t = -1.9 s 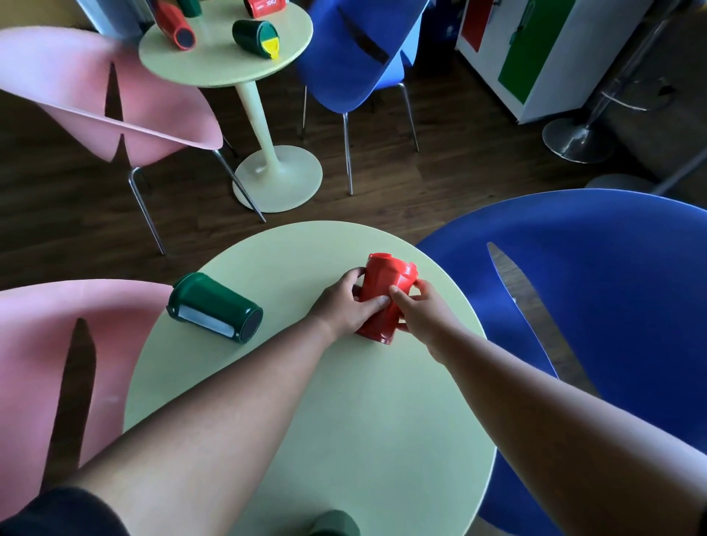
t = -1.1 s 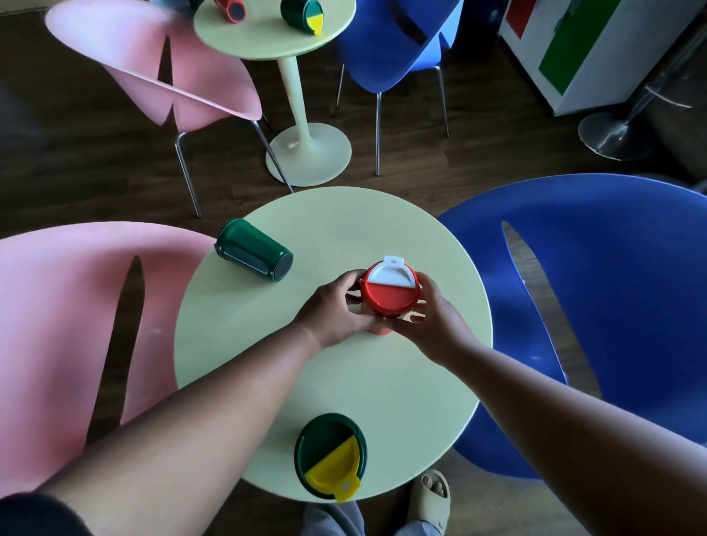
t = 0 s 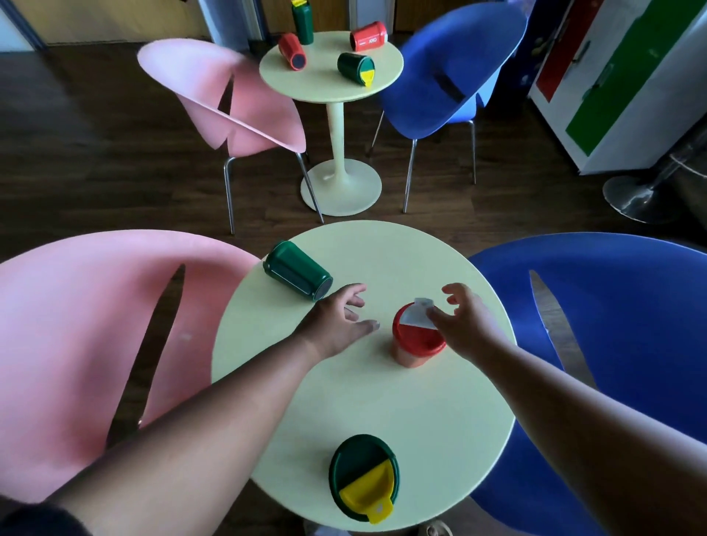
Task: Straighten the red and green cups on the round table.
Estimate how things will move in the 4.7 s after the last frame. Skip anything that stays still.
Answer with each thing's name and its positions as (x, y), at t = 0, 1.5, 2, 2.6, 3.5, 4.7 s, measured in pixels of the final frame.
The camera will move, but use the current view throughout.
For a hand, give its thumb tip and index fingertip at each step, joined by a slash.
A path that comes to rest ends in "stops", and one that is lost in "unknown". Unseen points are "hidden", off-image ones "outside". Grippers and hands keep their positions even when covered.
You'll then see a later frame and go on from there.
red cup with white flip lid: (418, 335) (418, 335) (418, 335) (418, 335) (415, 333) (399, 307)
green cup with yellow flip lid: (297, 270) (309, 284) (329, 315) (333, 317) (353, 306) (355, 305)
left hand: (378, 324)/(365, 288) (311, 300)/(293, 269) (338, 342)/(312, 287) (343, 345)/(323, 281) (365, 327)/(346, 272) (365, 326)/(345, 272)
right hand: (428, 306)/(442, 290) (312, 265)/(321, 282) (341, 313)/(346, 313) (374, 322)/(373, 281) (406, 358)/(421, 292) (383, 325)/(414, 279)

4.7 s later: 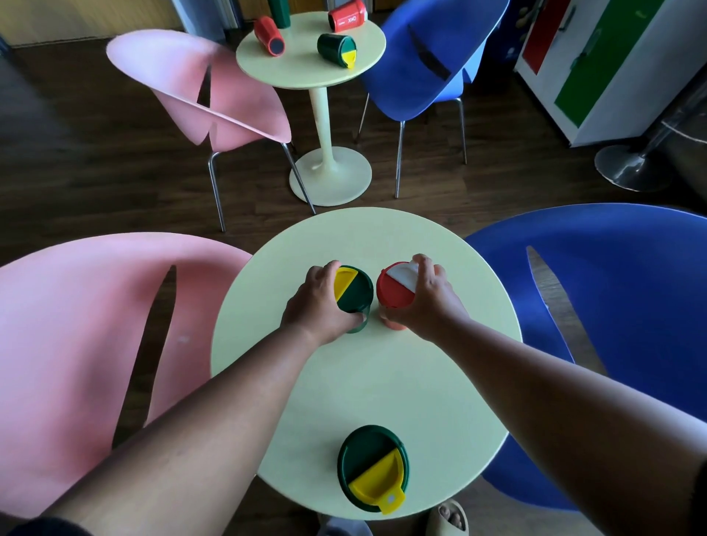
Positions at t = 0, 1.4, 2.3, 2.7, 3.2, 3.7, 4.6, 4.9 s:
green cup with yellow flip lid: (373, 467) (373, 467) (388, 369) (384, 344) (380, 342) stops
left hand: (364, 315)/(339, 262) (340, 403)/(326, 390) (378, 359)/(377, 365) (390, 338)/(378, 340) (386, 332)/(374, 334) (334, 299)/(315, 309) (333, 281)/(326, 278) (334, 278)/(317, 275)
right hand: (382, 313)/(411, 264) (399, 401)/(403, 384) (406, 362)/(409, 378) (403, 339)/(401, 354) (399, 333)/(396, 347) (429, 300)/(436, 303) (413, 279)/(420, 271) (416, 275)/(427, 261)

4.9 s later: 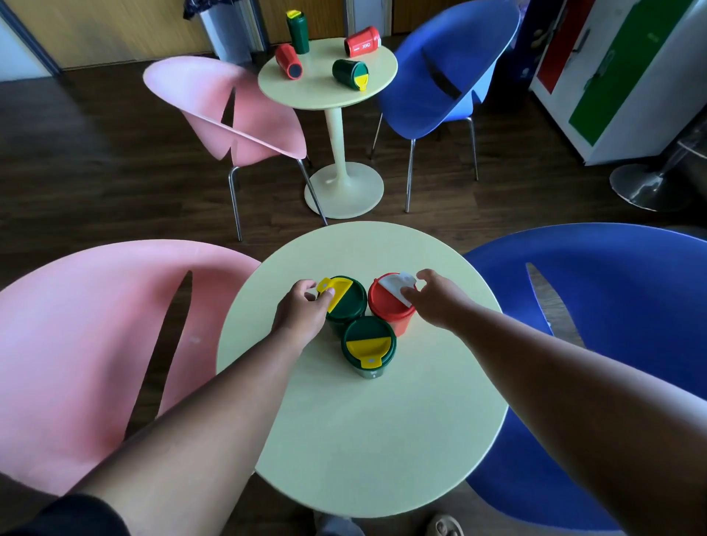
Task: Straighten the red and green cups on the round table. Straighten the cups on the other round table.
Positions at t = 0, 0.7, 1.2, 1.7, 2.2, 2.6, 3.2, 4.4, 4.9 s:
red cup with white flip lid: (392, 302) (384, 336) hidden hidden hidden hidden hidden hidden hidden
green cup with yellow flip lid: (344, 302) (325, 336) hidden hidden hidden hidden hidden hidden hidden
left hand: (329, 286)/(315, 283) (190, 305)/(183, 292) outside outside outside outside outside (228, 23)/(239, 24) (305, 31)/(310, 32)
right hand: (405, 286)/(418, 273) (268, 274)/(277, 260) outside outside outside outside outside (238, 19)/(249, 27) (316, 30)/(324, 37)

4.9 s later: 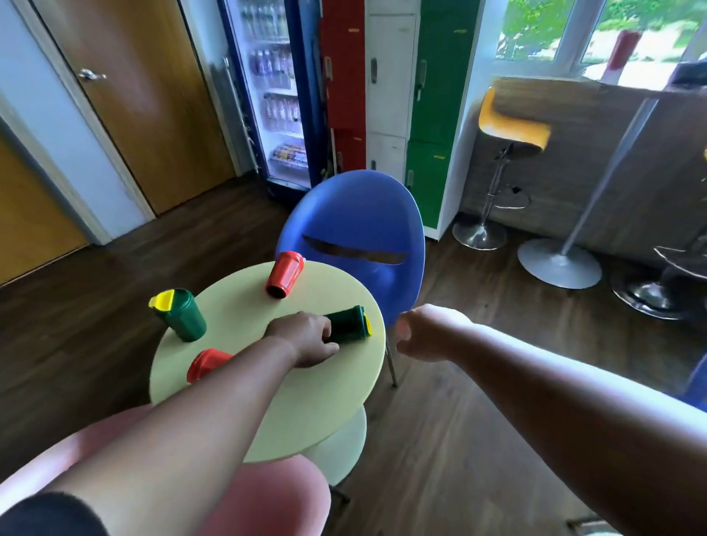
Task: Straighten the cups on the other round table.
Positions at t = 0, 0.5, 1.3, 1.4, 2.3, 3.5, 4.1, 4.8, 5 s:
green cup with yellow flip lid: (346, 325) (347, 324) (336, 317) (327, 315) (281, 324) stops
red cup with white flip lid: (211, 367) (211, 367) (211, 367) (211, 367) (211, 367) (224, 375) (228, 361) (241, 356) (247, 351)
left hand: (339, 343)/(329, 334) (348, 330)/(337, 298) (337, 325)/(323, 302) (329, 325)/(313, 304) (294, 332)/(266, 315) (210, 359)/(197, 373) (243, 369)/(207, 353) (262, 356)/(217, 341) (268, 349)/(226, 337)
right hand: (400, 341)/(405, 337) (375, 323)/(369, 301) (351, 320)/(338, 294) (340, 317)/(325, 290) (288, 331)/(271, 303) (210, 346)/(213, 353) (234, 336)/(235, 338) (263, 330)/(251, 308) (283, 335)/(267, 304)

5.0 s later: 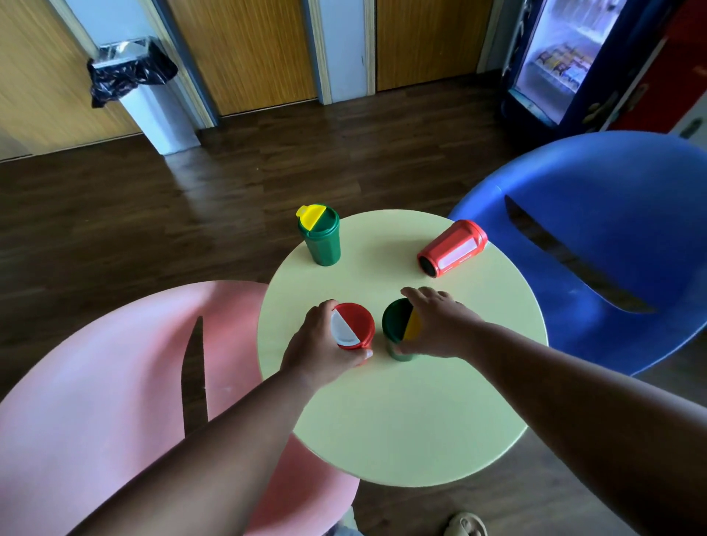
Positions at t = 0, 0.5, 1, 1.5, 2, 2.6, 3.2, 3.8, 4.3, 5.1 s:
green cup with yellow flip lid: (401, 326) (411, 320) (417, 314) (417, 313) (418, 313) (424, 313) stops
red cup with white flip lid: (351, 330) (362, 324) (372, 317) (374, 316) (373, 315) (374, 327) stops
red cup with white flip lid: (452, 248) (452, 248) (452, 248) (452, 248) (452, 248) (452, 248) (457, 246) (448, 249) (432, 254) (409, 267)
left hand: (371, 352)/(339, 302) (388, 341)/(347, 294) (398, 333)/(357, 292) (402, 332)/(360, 291) (401, 333)/(358, 287) (413, 272)/(400, 253) (465, 242)/(446, 224) (466, 249)/(442, 228) (437, 269)/(417, 231) (421, 279)/(397, 244)
right hand: (396, 349)/(403, 290) (405, 342)/(428, 299) (406, 332)/(436, 294) (407, 333)/(434, 291) (405, 333)/(434, 286) (453, 268)/(473, 266) (486, 240)/(486, 255) (477, 228)/(467, 237) (452, 243)/(447, 233) (423, 252)/(419, 253)

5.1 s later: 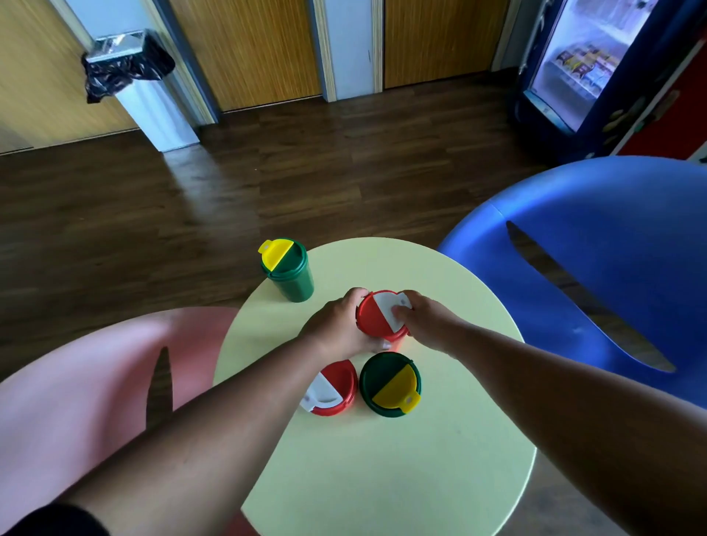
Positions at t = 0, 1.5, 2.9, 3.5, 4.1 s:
red cup with white flip lid: (382, 318) (379, 325) (382, 333) stops
green cup with yellow flip lid: (287, 270) (287, 270) (289, 273) (317, 319) (320, 326)
left hand: (390, 342)/(368, 293) (369, 341)/(355, 307) (278, 267)/(276, 268) (305, 314)/(297, 318) (311, 325)/(299, 326)
right hand: (396, 306)/(394, 302) (389, 307)/(388, 301) (296, 261)/(302, 254) (320, 312)/(332, 299) (328, 318)/(333, 299)

